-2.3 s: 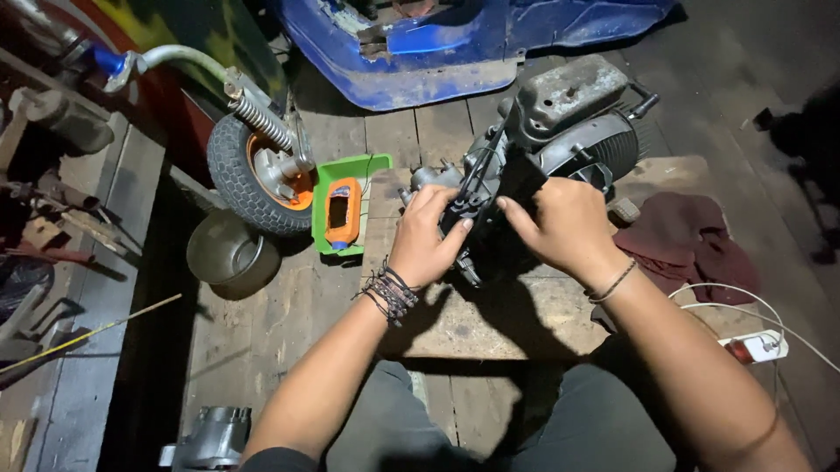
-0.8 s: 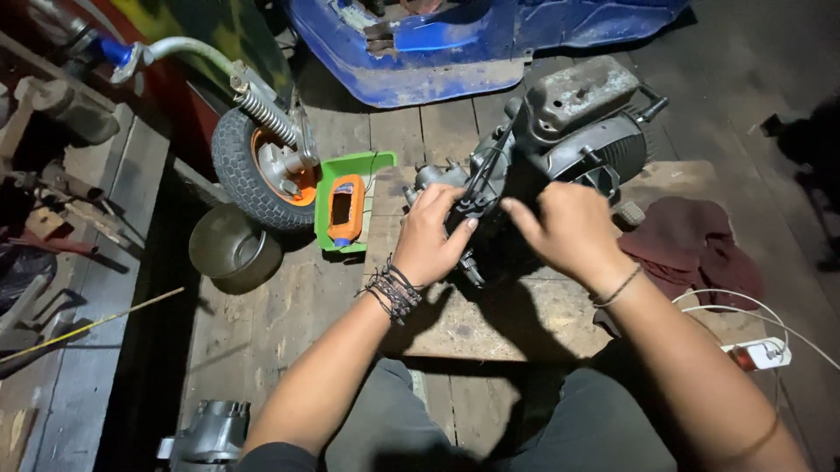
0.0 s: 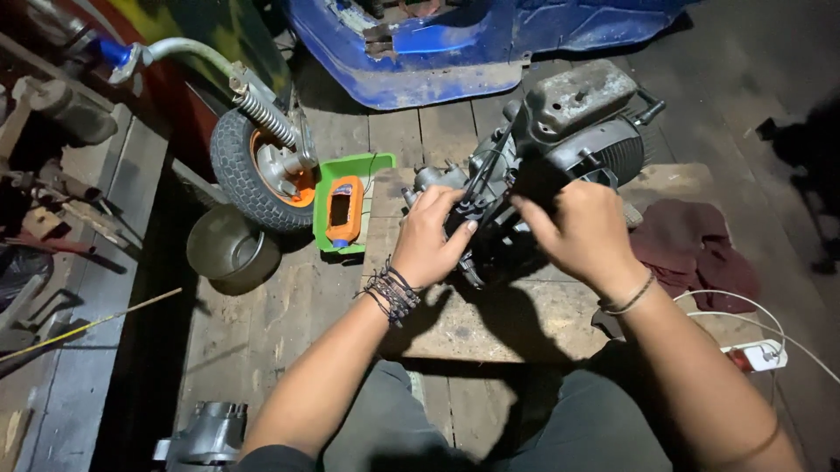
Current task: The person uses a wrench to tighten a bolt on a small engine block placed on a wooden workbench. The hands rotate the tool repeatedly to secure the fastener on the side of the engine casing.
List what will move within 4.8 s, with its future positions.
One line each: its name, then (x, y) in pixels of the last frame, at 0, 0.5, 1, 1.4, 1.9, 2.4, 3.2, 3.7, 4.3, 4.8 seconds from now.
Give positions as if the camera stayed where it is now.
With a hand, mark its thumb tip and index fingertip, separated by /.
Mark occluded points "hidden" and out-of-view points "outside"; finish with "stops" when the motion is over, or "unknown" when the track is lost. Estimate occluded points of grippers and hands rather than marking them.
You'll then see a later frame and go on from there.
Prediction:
right hand: (525, 205)/(551, 220) (508, 219)/(529, 223) (523, 208)/(552, 223) (518, 213)/(538, 220) (527, 206)/(557, 222) (518, 204)/(557, 226) (520, 207)/(559, 228) (521, 200)/(562, 224) (529, 201)/(569, 227) (519, 210)/(551, 222)

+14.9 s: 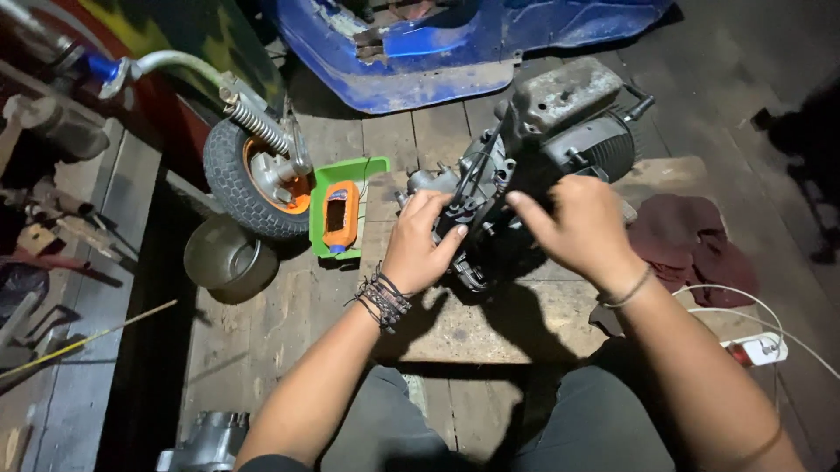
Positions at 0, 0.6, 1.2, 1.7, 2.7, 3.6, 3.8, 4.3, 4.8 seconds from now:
long flat black wrench: (511, 193) (512, 193) (507, 193) (509, 192) (508, 195) (503, 213) (497, 211) (506, 187) (530, 180)
left hand: (463, 228)/(456, 201) (463, 228)/(456, 202) (462, 229)/(457, 203) (461, 227)/(455, 200) (461, 228)/(455, 200) (445, 217)/(457, 237) (463, 232)/(474, 218) (434, 230)/(442, 231) (455, 245)/(450, 236)
right hand: (514, 199)/(552, 222) (511, 210)/(548, 228) (514, 205)/(548, 229) (503, 212)/(542, 232) (508, 215)/(547, 236) (539, 222)/(528, 201) (522, 207)/(516, 202) (563, 169)/(581, 127) (546, 167)/(548, 156)

